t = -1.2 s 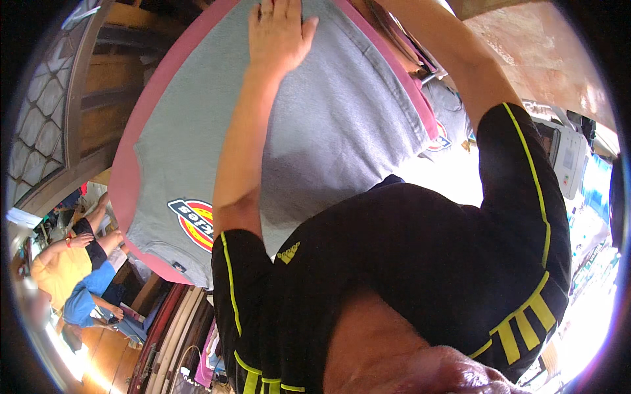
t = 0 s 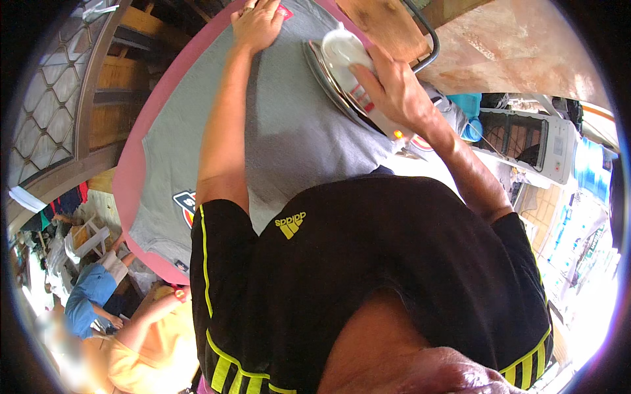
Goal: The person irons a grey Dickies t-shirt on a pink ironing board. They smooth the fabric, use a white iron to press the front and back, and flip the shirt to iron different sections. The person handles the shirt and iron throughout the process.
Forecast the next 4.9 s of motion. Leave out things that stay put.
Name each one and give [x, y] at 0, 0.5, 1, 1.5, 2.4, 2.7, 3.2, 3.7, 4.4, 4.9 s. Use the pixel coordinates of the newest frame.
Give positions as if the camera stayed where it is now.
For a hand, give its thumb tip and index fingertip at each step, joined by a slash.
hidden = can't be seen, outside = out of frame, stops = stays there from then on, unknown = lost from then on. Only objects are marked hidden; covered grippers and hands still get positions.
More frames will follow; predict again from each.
white clothes iron: [353, 81] [305, 22] [331, 29] [323, 16] [254, 23] [201, 71] [174, 107] [253, 18] [181, 82] [178, 70]
left hand: [284, 12]/outside [255, 32]/[234, 16] [255, 30]/[235, 14] [250, 29]/[231, 14] [154, 146]/[148, 144] [148, 139]/[146, 140] [146, 144]/[139, 143] [142, 149]/[137, 150] [142, 140]/[138, 138] [278, 184]/[245, 187]
right hand: [352, 68]/[358, 51] outside outside outside [230, 19]/[229, 10] [176, 74]/[179, 59] [140, 115]/[147, 94] [227, 10]/[228, 1] [148, 96]/[147, 81] [140, 91]/[138, 85]

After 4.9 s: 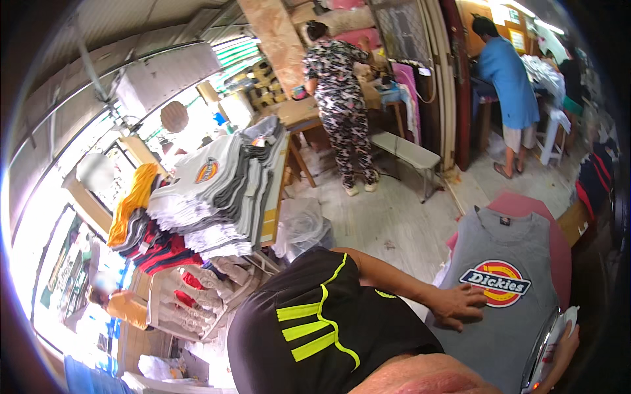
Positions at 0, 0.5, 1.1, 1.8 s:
white clothes iron: [549, 353] [553, 337] [550, 347] [541, 357]
left hand: [458, 331]/[481, 316] [453, 333]/[476, 317] [449, 331]/[473, 317] [536, 309]/[551, 299]
right hand: [571, 322]/[573, 323] [569, 313]/[570, 319] [570, 321]/[575, 317] [560, 334]/[561, 340]

